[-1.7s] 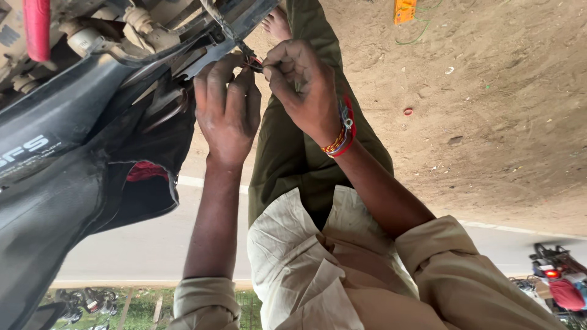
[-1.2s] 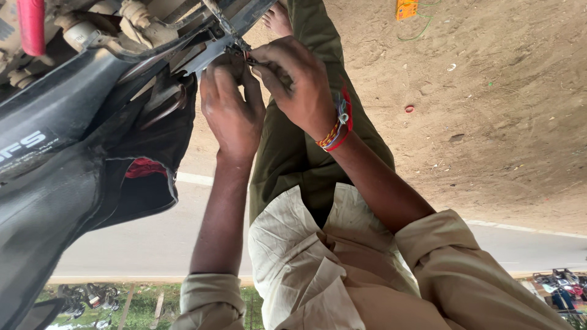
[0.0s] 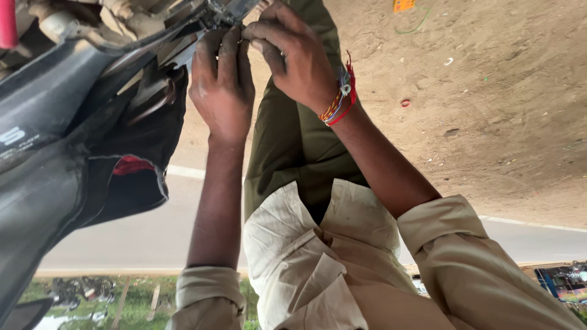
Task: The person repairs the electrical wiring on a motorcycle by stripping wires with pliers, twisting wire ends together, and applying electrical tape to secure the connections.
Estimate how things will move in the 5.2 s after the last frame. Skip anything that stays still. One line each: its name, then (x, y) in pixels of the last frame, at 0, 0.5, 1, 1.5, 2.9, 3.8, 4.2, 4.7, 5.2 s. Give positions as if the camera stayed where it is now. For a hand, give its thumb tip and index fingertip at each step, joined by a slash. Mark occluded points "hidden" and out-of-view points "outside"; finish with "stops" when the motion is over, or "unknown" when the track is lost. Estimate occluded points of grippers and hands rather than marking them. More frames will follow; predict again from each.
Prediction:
red-handled pliers: (6, 20) (6, 20) (6, 20) (6, 20) (6, 20) outside outside (223, 113) (252, 98)
sheathed wire harness with loose ends: (226, 18) (231, 24) (234, 24) (234, 19) (227, 15) (218, 10) (220, 5) (244, 13) (259, 13)
left hand: (239, 46)/(230, 29) (241, 45)/(233, 50) (235, 58)/(221, 40) (228, 43)/(234, 47) (234, 49)/(244, 63) outside (61, 64)/outside (251, 159)/(245, 129) (251, 133)/(239, 96)
right hand: (257, 43)/(249, 32) (260, 46)/(249, 37) (260, 45)/(249, 35) (261, 43)/(247, 34) (263, 49)/(247, 35) (258, 45)/(242, 32) (258, 42)/(245, 29) (283, 40)/(266, 27) (294, 35)/(275, 26)

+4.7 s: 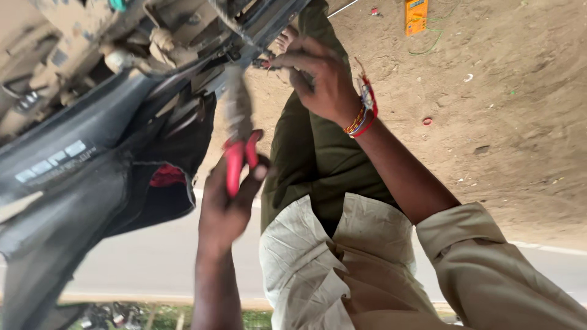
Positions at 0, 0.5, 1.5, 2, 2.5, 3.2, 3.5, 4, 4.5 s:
red-handled pliers: (239, 133) (266, 119) (275, 143) (151, 105) (75, 10) (66, 33) stops
sheathed wire harness with loose ends: (260, 49) (271, 49) (243, 67) (253, 52) (256, 42) (242, 45) (255, 55) (253, 55) (256, 61)
left hand: (263, 174)/(258, 147) (265, 151)/(255, 118) (291, 168)/(308, 149) (198, 145)/(166, 111) (94, 16)/outside (264, 73)/(261, 64) (262, 68)/(257, 75) (254, 80)/(245, 69) (260, 77)/(263, 86)
right hand: (293, 69)/(278, 59) (303, 65)/(286, 58) (282, 82)/(264, 79) (283, 76)/(272, 66) (285, 69)/(272, 59) (285, 70)/(280, 62) (289, 74)/(277, 67) (285, 78)/(273, 70) (289, 86)/(271, 72)

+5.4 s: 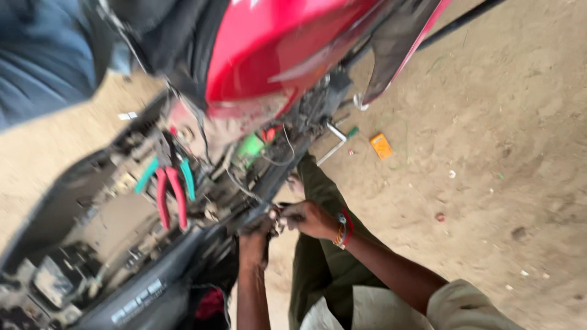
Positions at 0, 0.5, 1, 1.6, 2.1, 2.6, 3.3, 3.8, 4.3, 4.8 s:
sheathed wire harness with loose ends: (260, 201) (260, 201) (245, 192) (235, 172) hidden hidden hidden (252, 183) (248, 187) (252, 205)
left hand: (272, 214)/(274, 211) (268, 215)/(271, 214) (256, 204)/(259, 204) (285, 222)/(280, 213) (277, 219)/(278, 210) (281, 217)/(281, 213) (262, 154)/(254, 162) (268, 198)/(266, 190) (260, 197)/(259, 193) (266, 211)/(267, 202)
right hand: (286, 219)/(283, 218) (301, 144)/(300, 127) (299, 134)/(305, 121) (309, 230)/(307, 216) (306, 232)/(306, 218) (285, 216)/(288, 209) (314, 192)/(312, 194) (283, 195)/(282, 196) (289, 212)/(288, 216) (268, 182)/(274, 186)

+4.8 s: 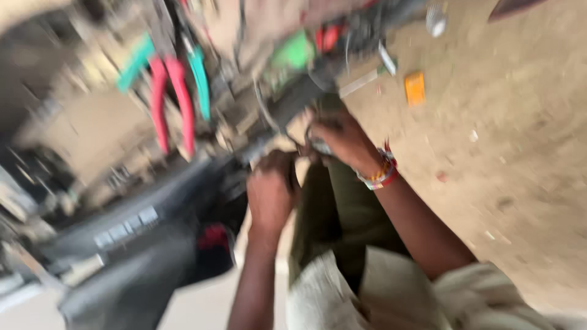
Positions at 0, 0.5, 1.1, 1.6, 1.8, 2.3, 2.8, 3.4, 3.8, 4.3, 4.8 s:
roll of black electrical tape: (320, 145) hidden hidden (296, 117) (293, 118) (293, 134) (303, 134) (294, 135) (277, 133) (297, 159) (302, 152)
sheathed wire harness with loose ends: (286, 138) (290, 97) (288, 93) (291, 92) (291, 94) (284, 99) (277, 101) (306, 132) (296, 130) (291, 127) (286, 124)
left hand: (288, 142)/(293, 130) (282, 119)/(283, 118) (284, 125)/(283, 119) (288, 125)/(285, 113) (288, 126)/(287, 119) (283, 133)/(284, 129) (274, 157)/(277, 134) (306, 168)/(302, 170) (298, 166)/(289, 161) (271, 150)/(259, 148) (277, 146)/(281, 147)
right hand: (300, 102)/(303, 109) (289, 149)/(282, 150) (287, 123)/(285, 110) (290, 123)/(287, 105) (287, 124)/(284, 112) (290, 129)/(285, 133) (311, 132)/(299, 129) (312, 144)/(307, 137) (301, 140)/(303, 152) (294, 163)/(286, 144) (294, 170)/(303, 142)

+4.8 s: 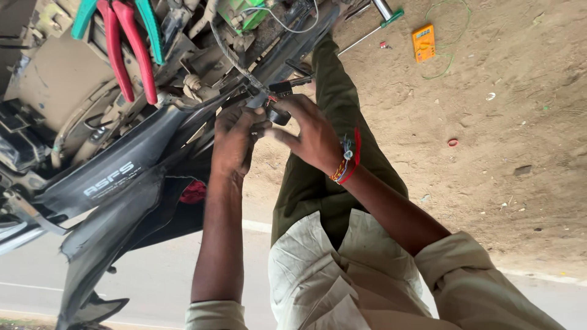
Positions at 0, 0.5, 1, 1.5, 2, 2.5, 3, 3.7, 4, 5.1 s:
roll of black electrical tape: (278, 113) (280, 107) (263, 110) (240, 110) (239, 106) (263, 113) (270, 105) (237, 105) (237, 100) (270, 113)
sheathed wire harness with loose ends: (256, 82) (256, 81) (254, 84) (246, 71) (244, 81) (243, 82) (246, 85) (246, 80) (243, 70) (255, 87)
left hand: (256, 109)/(262, 111) (264, 107)/(256, 120) (263, 115)/(252, 116) (259, 118)/(260, 123) (247, 116)/(246, 123) (243, 121)/(246, 124) (249, 120)/(249, 126) (261, 119)/(256, 126) (262, 119)/(255, 123) (253, 117)/(246, 115)
right hand: (271, 131)/(278, 103) (281, 116)/(282, 97) (286, 113)/(286, 90) (242, 108)/(240, 93) (268, 122)/(265, 108) (266, 125)/(269, 107) (271, 116)/(273, 94) (259, 110)/(258, 91) (248, 95)/(259, 85) (267, 128)/(274, 109)

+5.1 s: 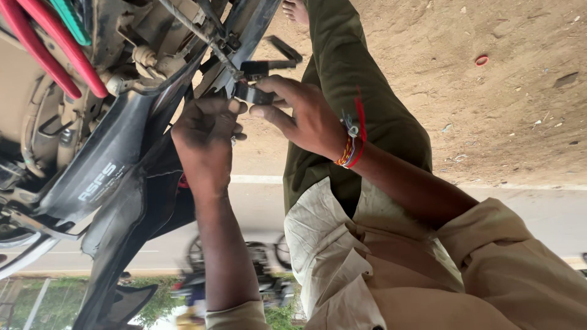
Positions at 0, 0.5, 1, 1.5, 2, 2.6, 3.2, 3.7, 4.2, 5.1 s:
roll of black electrical tape: (254, 93) (258, 88) (260, 91) (214, 91) (220, 69) (254, 96) (260, 100) (265, 101) (265, 112) (323, 177)
sheathed wire harness with loose ends: (227, 64) (229, 64) (234, 66) (224, 64) (230, 54) (231, 69) (226, 69) (228, 73) (228, 62) (197, 44)
left hand: (233, 104)/(226, 101) (237, 97)/(235, 94) (241, 98)/(236, 101) (239, 106)/(238, 114) (239, 96)/(229, 94) (232, 100)/(227, 95) (240, 97)/(239, 91) (244, 97)/(246, 95) (243, 86)/(247, 91) (227, 61)/(220, 67)
right hand: (254, 114)/(258, 87) (261, 102)/(262, 77) (267, 110)/(263, 85) (223, 98)/(250, 75) (253, 104)/(239, 89) (250, 117)/(257, 103) (245, 117)/(258, 90) (244, 101)/(253, 96) (260, 117)/(274, 115) (307, 181)/(310, 179)

